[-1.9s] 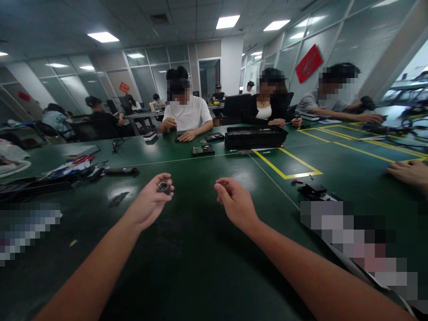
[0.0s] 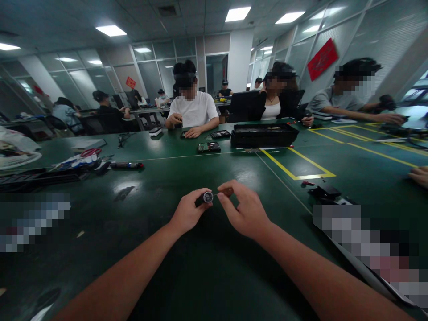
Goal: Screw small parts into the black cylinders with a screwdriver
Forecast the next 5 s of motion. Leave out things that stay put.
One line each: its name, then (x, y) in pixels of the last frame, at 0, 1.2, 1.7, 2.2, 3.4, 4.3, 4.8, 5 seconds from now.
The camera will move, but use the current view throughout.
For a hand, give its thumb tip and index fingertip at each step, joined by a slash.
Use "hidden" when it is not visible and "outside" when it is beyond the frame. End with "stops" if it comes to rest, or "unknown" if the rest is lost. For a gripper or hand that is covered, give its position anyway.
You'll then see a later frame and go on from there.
small red-handled screwdriver: (222, 193) (224, 193) (223, 192) (224, 192) (228, 188) (225, 191) (224, 189) (227, 186)
right hand: (222, 195)/(218, 194) (228, 185)/(222, 182) (227, 185)/(225, 177) (228, 185)/(225, 177) (237, 176)/(234, 183) (230, 183)/(223, 178) (230, 184)/(227, 177) (235, 176)/(232, 181)

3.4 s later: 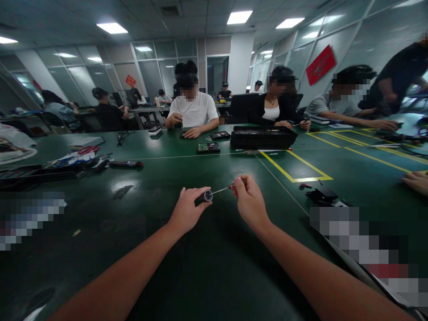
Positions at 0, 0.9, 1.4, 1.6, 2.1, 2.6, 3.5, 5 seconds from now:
right hand: (237, 177)/(233, 183) (230, 183)/(223, 179) (229, 184)/(226, 177) (235, 177)/(232, 182) (236, 177)/(233, 182) (230, 183)/(228, 184) (233, 178)/(231, 182) (230, 178)/(230, 186)

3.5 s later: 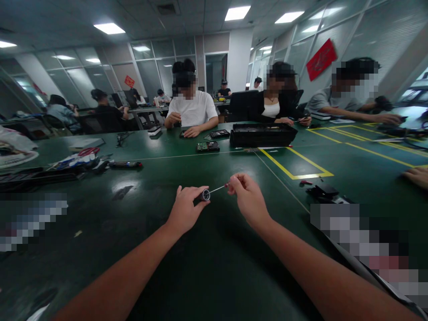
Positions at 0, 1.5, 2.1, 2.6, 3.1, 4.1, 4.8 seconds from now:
black cylinder with silver rim: (203, 196) (202, 195) (202, 197) (201, 196) (201, 194) (194, 190) (207, 213)
small round metal part: hidden hidden hidden hidden (205, 192) (211, 211) hidden
left hand: (207, 200)/(209, 188) (207, 200)/(208, 188) (206, 201)/(209, 189) (205, 201)/(208, 189) (205, 197)/(207, 184) (204, 191)/(204, 185) (211, 216)/(213, 212)
right hand: (231, 177)/(230, 181) (228, 176)/(229, 184) (229, 179)/(227, 185) (231, 181)/(222, 176) (234, 174)/(230, 180) (231, 175)/(228, 177) (229, 177)/(226, 180)

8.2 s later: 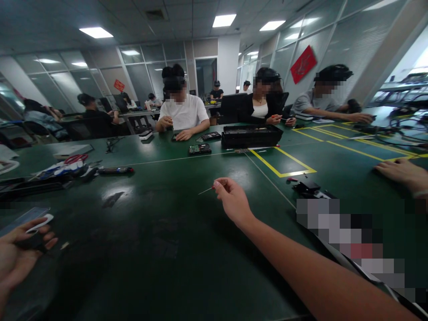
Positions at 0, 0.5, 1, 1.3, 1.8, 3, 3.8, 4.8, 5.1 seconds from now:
black cylinder with silver rim: hidden hidden hidden (78, 217) (172, 191) (190, 197) (189, 198) (193, 202) (195, 204)
right hand: (216, 182)/(213, 185) (215, 183)/(213, 185) (215, 183)/(213, 185) (215, 184)/(214, 183) (216, 181)/(214, 185) (213, 183)/(214, 190) (211, 193)/(207, 193) (215, 187)/(211, 179) (217, 183)/(213, 185)

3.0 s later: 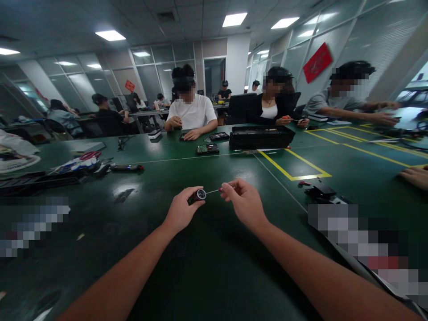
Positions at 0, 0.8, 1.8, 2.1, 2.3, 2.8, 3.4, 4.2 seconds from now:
small red-handled screwdriver: (220, 190) (218, 192) (221, 193) (224, 194) (224, 190) (225, 193) (232, 189) (226, 189)
black cylinder with silver rim: (198, 196) (198, 197) (202, 202) (203, 203) (203, 201) (205, 204) (205, 200) (206, 204)
left hand: (202, 202)/(204, 188) (201, 202)/(205, 189) (204, 206)/(210, 195) (206, 206)/(211, 194) (206, 205)/(211, 194) (207, 208)/(212, 195) (207, 204)/(212, 193) (208, 208)/(213, 196)
right hand: (223, 184)/(223, 190) (220, 193)/(216, 193) (225, 187)/(221, 179) (226, 183)/(223, 185) (227, 183)/(224, 184) (228, 183)/(226, 188) (240, 176)/(236, 184) (230, 178)/(228, 185)

